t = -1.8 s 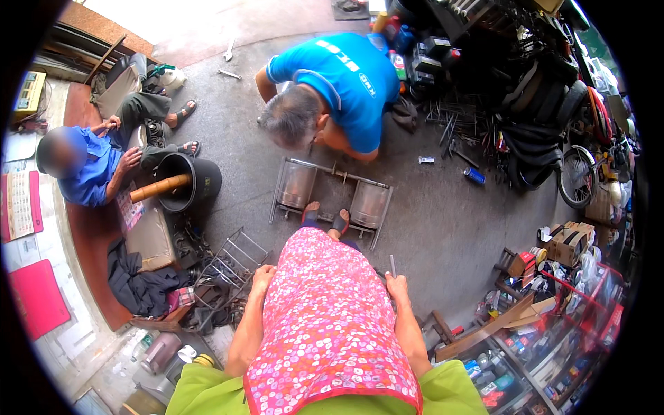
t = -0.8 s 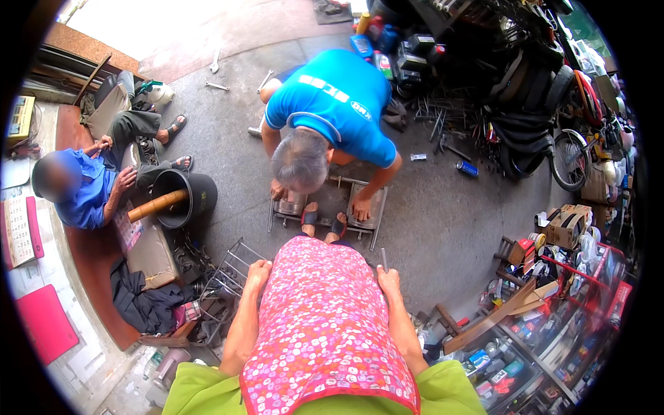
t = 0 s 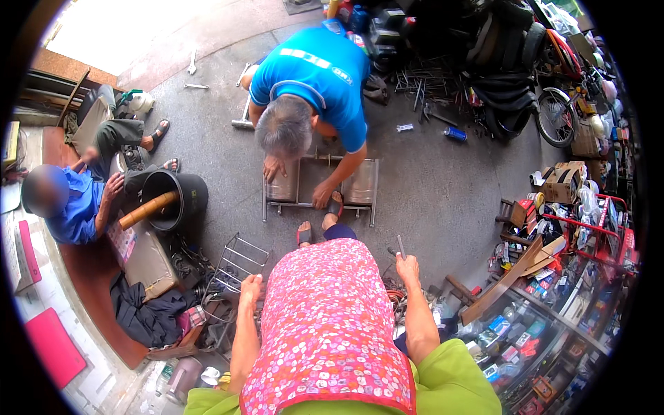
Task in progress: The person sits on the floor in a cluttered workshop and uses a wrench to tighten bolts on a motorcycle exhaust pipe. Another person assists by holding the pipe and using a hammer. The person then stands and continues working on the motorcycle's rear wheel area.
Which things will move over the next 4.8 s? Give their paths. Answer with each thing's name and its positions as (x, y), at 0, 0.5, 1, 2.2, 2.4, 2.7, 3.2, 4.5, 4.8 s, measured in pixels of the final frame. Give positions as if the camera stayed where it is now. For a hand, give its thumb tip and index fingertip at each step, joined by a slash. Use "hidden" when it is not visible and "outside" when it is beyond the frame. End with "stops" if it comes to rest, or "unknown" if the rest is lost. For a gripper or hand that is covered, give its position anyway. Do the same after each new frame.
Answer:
metal T-handle socket wrench: (402, 249) (400, 270) (418, 299) (423, 261) (426, 274) (425, 278) (423, 272) (419, 285) (430, 299)
left hand: (257, 275)/(258, 277) (259, 305)/(259, 306) (303, 278)/(300, 275) (310, 308)/(308, 309) (314, 305)/(311, 306) (311, 294)/(309, 294) (307, 299)/(307, 300) (383, 262)/(380, 247) (560, 298)/(573, 254)
right hand: (396, 252)/(401, 262) (394, 275)/(396, 283) (412, 305)/(414, 309) (420, 269)/(423, 275) (422, 282)/(426, 284) (422, 286)/(424, 290) (418, 281)/(421, 284) (416, 292)/(417, 297) (423, 292)/(421, 298)

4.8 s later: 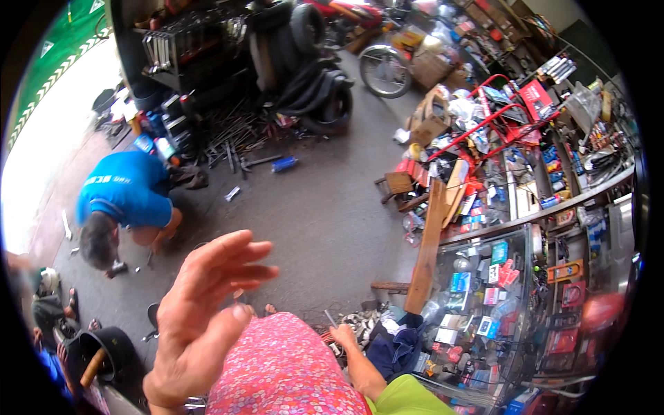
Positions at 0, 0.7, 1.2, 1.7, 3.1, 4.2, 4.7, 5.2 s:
metal T-handle socket wrench: (332, 321) (364, 268) (382, 235) (392, 210) (409, 118) (371, 101) (360, 98) (359, 100)
left hand: (225, 337)/(210, 248) (536, 165)/(523, 105) (356, 119)/(335, 115) (322, 83)/(305, 88) (358, 92)/(349, 99) (381, 178)/(380, 191) (374, 173)/(373, 186) (383, 175)/(383, 185)
right hand: (316, 321)/(324, 325) (356, 298)/(357, 302) (379, 238)/(381, 247) (386, 213)/(387, 219) (409, 119)/(413, 124) (373, 103)/(379, 105) (363, 103)/(369, 104) (364, 103)/(369, 103)

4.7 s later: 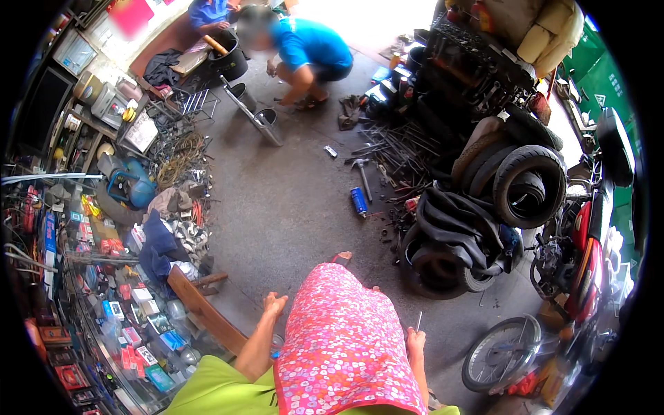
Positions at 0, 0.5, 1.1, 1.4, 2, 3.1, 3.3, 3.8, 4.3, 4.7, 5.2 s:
metal T-handle socket wrench: (419, 324) (415, 320) (417, 321) (413, 318) (417, 326) (372, 262) (355, 246) (318, 221) (316, 228) (322, 233) (322, 239)
left hand: (285, 298)/(274, 294) (288, 317)/(281, 315) (287, 308)/(281, 305) (292, 299)/(287, 296) (284, 303)/(279, 301) (341, 236)/(353, 243) (317, 220)/(327, 227) (279, 209)/(286, 213) (278, 215)/(286, 220) (281, 218)/(288, 224) (286, 224)/(295, 230)
right hand: (410, 327)/(410, 338) (407, 326)/(409, 336) (410, 323)/(407, 334) (406, 323)/(405, 332) (408, 331)/(410, 338) (443, 282)/(429, 270) (497, 287)/(463, 253) (491, 311)/(476, 261) (474, 315)/(475, 267) (466, 307)/(472, 297) (451, 286)/(460, 280)

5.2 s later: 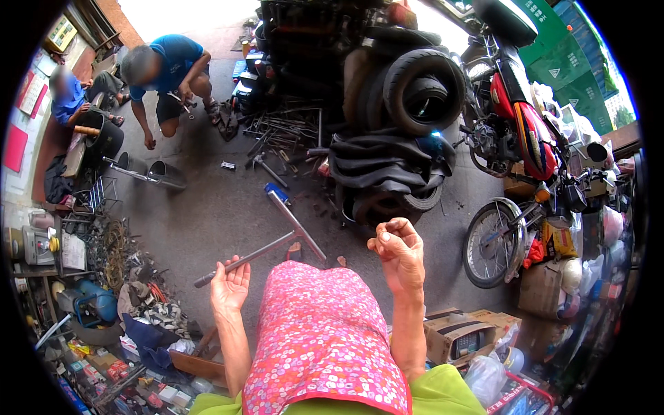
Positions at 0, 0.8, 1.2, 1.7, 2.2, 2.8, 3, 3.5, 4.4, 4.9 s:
metal T-handle socket wrench: (254, 254) (293, 257) (322, 238) (305, 143) (321, 133) (321, 133) hidden hidden hidden hidden
left hand: (217, 261)/(227, 261) (254, 252)/(268, 254) (240, 282)/(249, 283) (224, 316)/(234, 316) (217, 251)/(223, 256) outside/(508, 413) unknown
right hand: (384, 236)/(390, 225) (342, 251)/(335, 244) (326, 251)/(334, 253) (345, 141)/(356, 137) (371, 319)/(374, 322) (366, 352)/(362, 352) (365, 365)/(362, 366) (401, 365)/(396, 367) (452, 341)/(450, 342) (451, 329)/(449, 331)

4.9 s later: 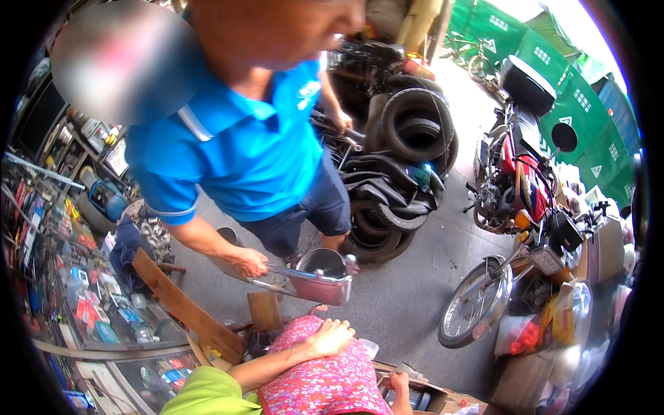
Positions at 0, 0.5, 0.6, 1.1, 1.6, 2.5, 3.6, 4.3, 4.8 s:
left hand: (346, 341)/(345, 337) (307, 348)/(305, 344) (298, 349)/(295, 345) (295, 340)/(290, 338) (327, 329)/(322, 324) (349, 222)/(346, 218) (422, 259)/(417, 256) (457, 212)/(453, 209) (472, 232)/(468, 230)
right hand: (389, 372)/(388, 375) (400, 369)/(400, 370) (400, 370)/(399, 372) (382, 396)/(380, 398) (360, 405)/(357, 409) (355, 365)/(350, 367) (410, 353)/(403, 356) (443, 315)/(439, 319) (449, 323)/(445, 326)

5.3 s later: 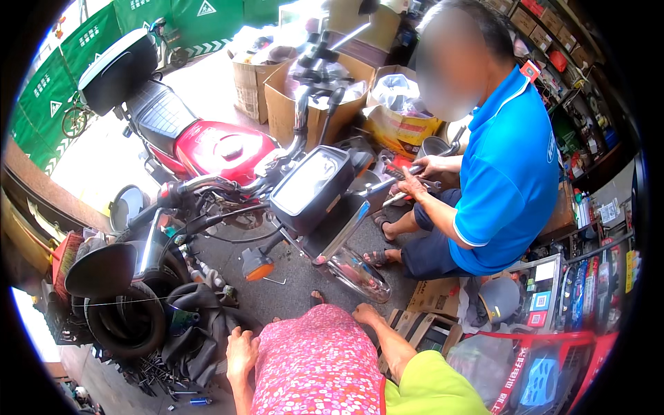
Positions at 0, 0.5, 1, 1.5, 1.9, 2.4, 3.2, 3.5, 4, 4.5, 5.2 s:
chrome crash bar with two metal leg guards: (415, 174) (415, 174) (415, 174) (415, 174) (415, 174) (415, 174) (415, 174) (415, 174) (286, 220) (278, 233) (278, 233)
left hand: (257, 340)/(251, 334) (209, 293)/(197, 281) (189, 253)/(181, 242) (216, 250)/(215, 243) (247, 257)/(247, 255) (256, 274)/(253, 271) (264, 271)/(261, 268) (264, 253)/(256, 248) (272, 252)/(260, 240) (270, 256)/(265, 258) (255, 252)/(255, 261)
right hand: (354, 312)/(357, 313) (307, 292)/(309, 293) (261, 279)/(261, 277) (277, 264)/(280, 262) (296, 264)/(300, 262) (293, 260)/(295, 257) (290, 266)/(287, 263) stops

